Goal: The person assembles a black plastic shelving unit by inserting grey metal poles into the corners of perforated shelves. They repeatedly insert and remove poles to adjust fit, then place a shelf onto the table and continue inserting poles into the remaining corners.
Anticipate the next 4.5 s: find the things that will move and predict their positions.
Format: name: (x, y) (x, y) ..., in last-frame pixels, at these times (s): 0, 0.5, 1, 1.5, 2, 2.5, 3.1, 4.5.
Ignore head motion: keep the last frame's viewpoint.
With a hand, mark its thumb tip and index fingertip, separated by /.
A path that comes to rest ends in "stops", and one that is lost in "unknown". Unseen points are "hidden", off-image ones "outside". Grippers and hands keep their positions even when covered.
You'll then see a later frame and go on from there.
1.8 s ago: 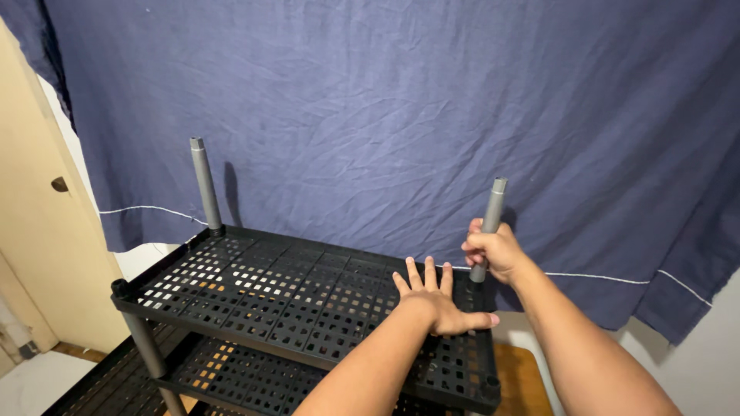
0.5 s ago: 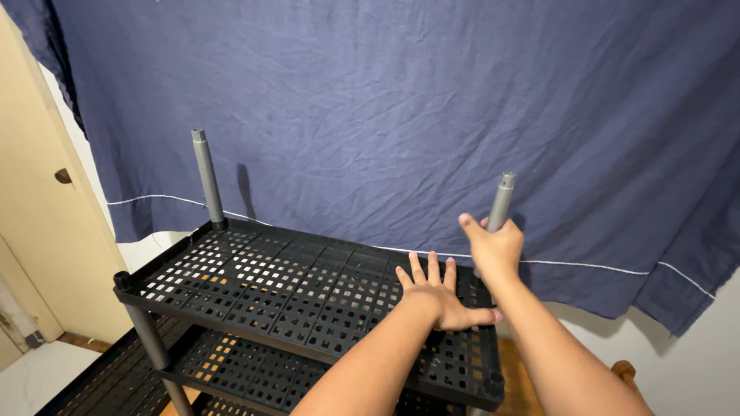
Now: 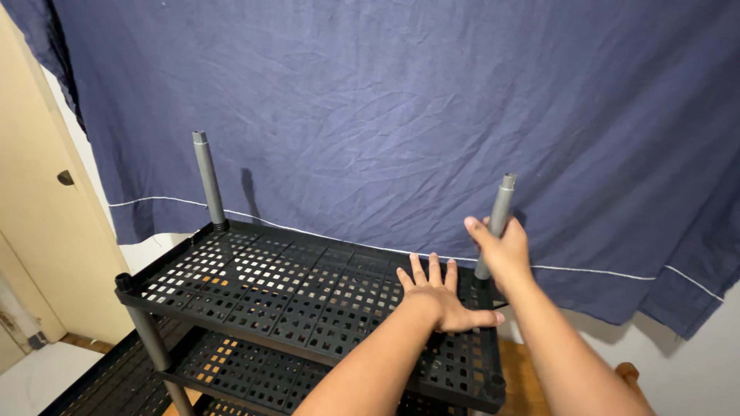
grey pole: (496, 226) (526, 187) (530, 205) (466, 234) (392, 255) (377, 285) (376, 290) (393, 315)
left hand: (504, 322)/(450, 260) (500, 321)/(447, 259) (493, 276)/(453, 238) (410, 244)/(414, 235) (332, 256)/(337, 246) (308, 282)/(318, 271) (305, 288)/(316, 277) (354, 365)/(359, 310)
right hand: (472, 222)/(483, 226) (493, 195)/(506, 199) (514, 194)/(507, 210) (518, 224)/(507, 233) (460, 261)/(448, 257) (455, 298)/(446, 288) (456, 300)/(444, 299) (422, 334)/(419, 309)

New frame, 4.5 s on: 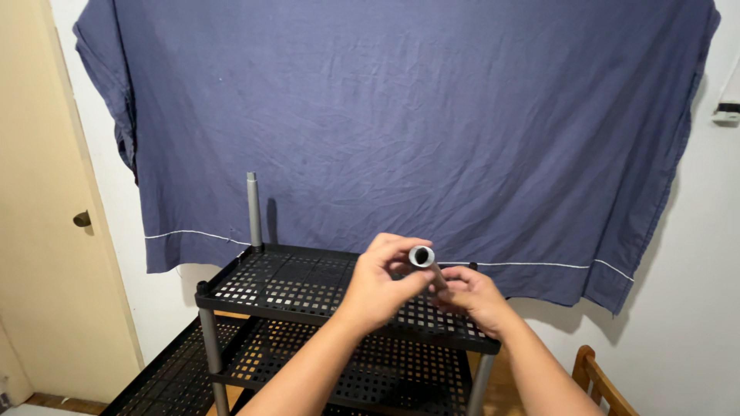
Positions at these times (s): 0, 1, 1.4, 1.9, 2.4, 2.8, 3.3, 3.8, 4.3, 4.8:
grey pole: (430, 267) (418, 282) (426, 323) (432, 357) (460, 379) (500, 396) outside outside outside outside
left hand: (427, 274)/(426, 247) (364, 276)/(363, 250) (412, 305)/(414, 272) (430, 325)/(434, 286) (455, 337)/(460, 330) (501, 368)/(504, 360) (507, 409)/(506, 400) outside outside outside
right hand: (442, 289)/(437, 277) (478, 313)/(480, 295) (438, 375)/(443, 352) (417, 413)/(421, 379) outside/(456, 395) outside outside outside outside outside

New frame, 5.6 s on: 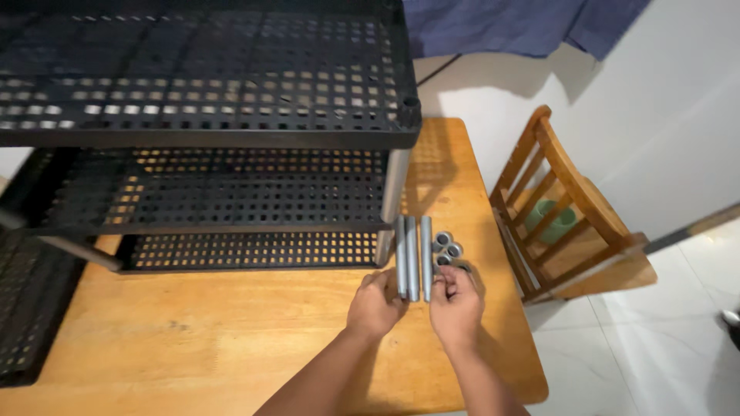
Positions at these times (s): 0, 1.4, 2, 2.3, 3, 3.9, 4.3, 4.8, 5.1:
left hand: (403, 299)/(394, 270) outside outside outside outside outside outside outside outside
right hand: (440, 278)/(442, 269) outside outside outside outside outside outside outside outside

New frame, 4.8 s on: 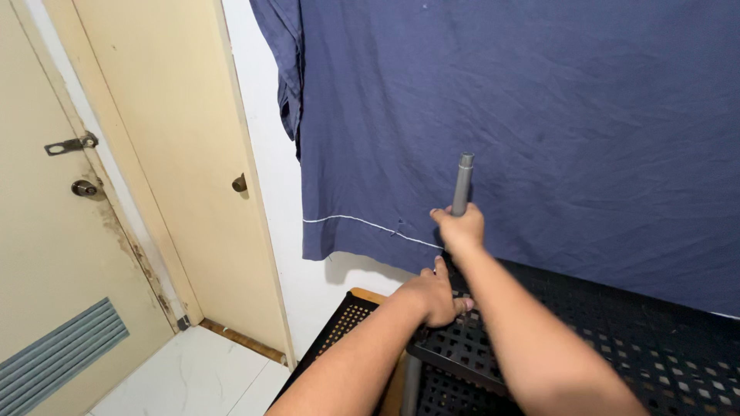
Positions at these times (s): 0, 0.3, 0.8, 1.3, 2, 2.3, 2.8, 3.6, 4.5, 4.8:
grey pole: (459, 205) (459, 202) (460, 202) (501, 161) (511, 180) (559, 231) (684, 318) outside outside outside
left hand: (473, 303)/(436, 255) (471, 302)/(435, 256) (470, 300)/(437, 257) (483, 310)/(434, 253) (475, 276)/(432, 237) (477, 251)/(479, 238) (572, 286)/(572, 269) (621, 324)/(611, 303) outside outside
right hand: (430, 214)/(446, 214) (430, 213)/(452, 216) (430, 210)/(459, 208) (472, 164)/(475, 178) (492, 172)/(480, 188) (544, 215)/(515, 231) outside outside outside outside

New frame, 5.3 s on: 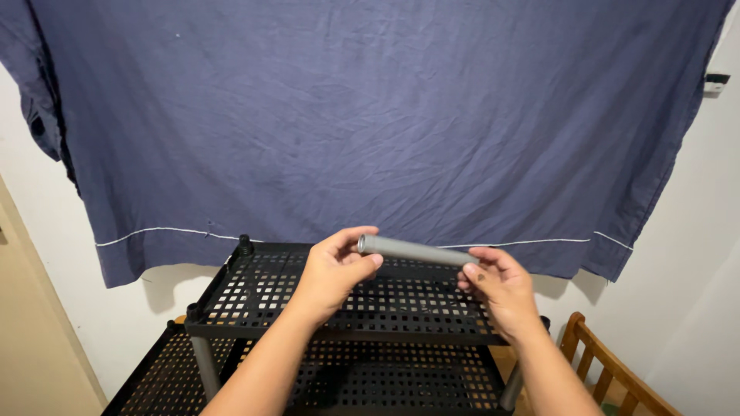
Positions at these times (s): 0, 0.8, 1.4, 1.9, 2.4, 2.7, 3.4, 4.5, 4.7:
grey pole: (419, 252) (412, 276) (455, 319) (435, 307) (420, 299) (395, 295) (343, 293) (347, 323) (360, 328)
left hand: (378, 258)/(378, 230) (371, 257)/(371, 231) (454, 335)/(464, 298) (384, 301)/(387, 269) (357, 306)/(355, 277) (331, 304)/(328, 272) (311, 295)/(317, 284) (355, 329)/(349, 286) (364, 349)/(363, 304)
right hand: (471, 267)/(470, 251) (462, 324)/(464, 303) (426, 371)/(432, 337) (497, 339)/(489, 320) (483, 317)/(485, 291) (462, 308)/(460, 286) (367, 313)/(377, 276) (343, 383)/(342, 352) (345, 380)/(346, 354)

